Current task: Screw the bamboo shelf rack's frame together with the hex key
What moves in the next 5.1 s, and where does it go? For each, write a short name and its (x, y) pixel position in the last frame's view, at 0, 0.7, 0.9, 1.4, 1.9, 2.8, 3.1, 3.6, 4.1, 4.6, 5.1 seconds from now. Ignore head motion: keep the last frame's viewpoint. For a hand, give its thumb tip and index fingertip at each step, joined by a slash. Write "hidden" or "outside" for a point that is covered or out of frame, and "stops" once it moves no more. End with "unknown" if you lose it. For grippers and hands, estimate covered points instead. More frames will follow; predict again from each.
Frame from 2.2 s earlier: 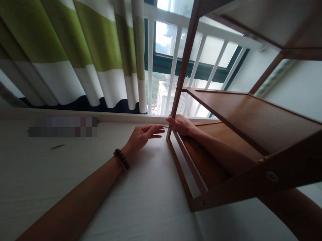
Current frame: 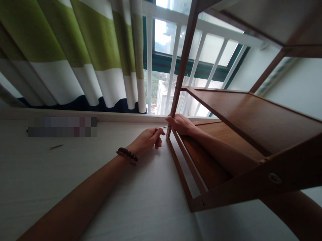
left hand: (166, 130)/(166, 136) (162, 129)/(162, 130) (162, 128)/(161, 129) (161, 127)/(156, 126) (159, 129)/(157, 129) (159, 128)/(156, 128) (159, 128)/(159, 129) (161, 130)/(163, 131) (158, 135)/(164, 131) (158, 125)/(162, 131) (157, 127)/(163, 130)

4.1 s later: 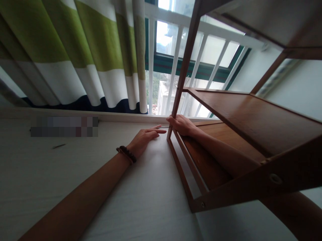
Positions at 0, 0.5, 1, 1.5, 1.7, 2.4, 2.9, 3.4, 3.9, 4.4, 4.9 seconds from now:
left hand: (159, 135)/(166, 132) (160, 125)/(163, 132) (158, 128)/(164, 130) (160, 128)/(162, 127) (159, 129)/(159, 129) (159, 130)/(163, 129) (161, 127)/(165, 128) (159, 126)/(162, 126) (161, 127)/(159, 127) stops
right hand: (167, 119)/(173, 126) (168, 118)/(172, 126) (167, 118)/(173, 126) (168, 119)/(172, 125) (168, 119)/(172, 125) (175, 126)/(175, 129) (173, 126)/(176, 131) (173, 126)/(176, 130) (174, 121)/(177, 131) (171, 127)/(174, 132) (172, 128)/(171, 131)

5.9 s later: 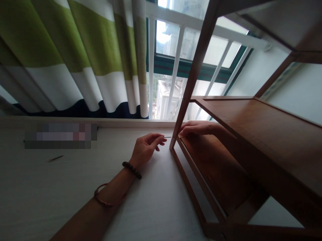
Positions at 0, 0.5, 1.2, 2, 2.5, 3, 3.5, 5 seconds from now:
left hand: (164, 138)/(164, 137) (165, 138)/(166, 137) (166, 140)/(168, 137) (161, 138)/(167, 138) (164, 139)/(164, 141) (167, 140)/(169, 142) (166, 134)/(165, 136) (162, 136)/(170, 134)

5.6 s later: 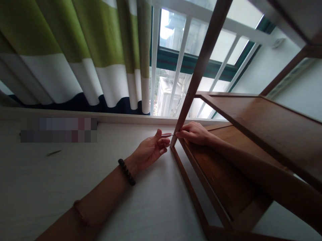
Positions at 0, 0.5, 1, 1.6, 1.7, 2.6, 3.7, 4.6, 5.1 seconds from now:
left hand: (161, 130)/(170, 134) (168, 141)/(174, 133) (164, 135)/(174, 131) (164, 140)/(167, 135) (164, 140)/(166, 134) (163, 133)/(166, 139) (163, 135)/(165, 129) (163, 135)/(162, 137) (165, 133)/(163, 134)

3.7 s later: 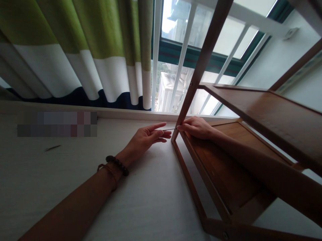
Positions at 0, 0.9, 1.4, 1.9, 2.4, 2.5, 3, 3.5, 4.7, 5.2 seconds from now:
left hand: (164, 131)/(167, 125) (164, 131)/(163, 133) (167, 129)/(165, 130) (167, 129)/(168, 132) (164, 133)/(170, 131) (163, 134)/(170, 130) (164, 130)/(173, 126) (165, 132)/(170, 133) (160, 136)/(169, 132) (164, 133)/(164, 137)

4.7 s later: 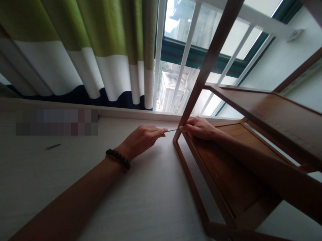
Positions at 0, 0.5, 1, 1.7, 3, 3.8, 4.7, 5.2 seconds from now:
left hand: (163, 137)/(171, 133) (167, 134)/(166, 138) (166, 130)/(168, 137) (168, 129)/(166, 136) (167, 134)/(171, 138) (167, 131)/(168, 133) (168, 129)/(169, 132) (166, 135)/(170, 133)

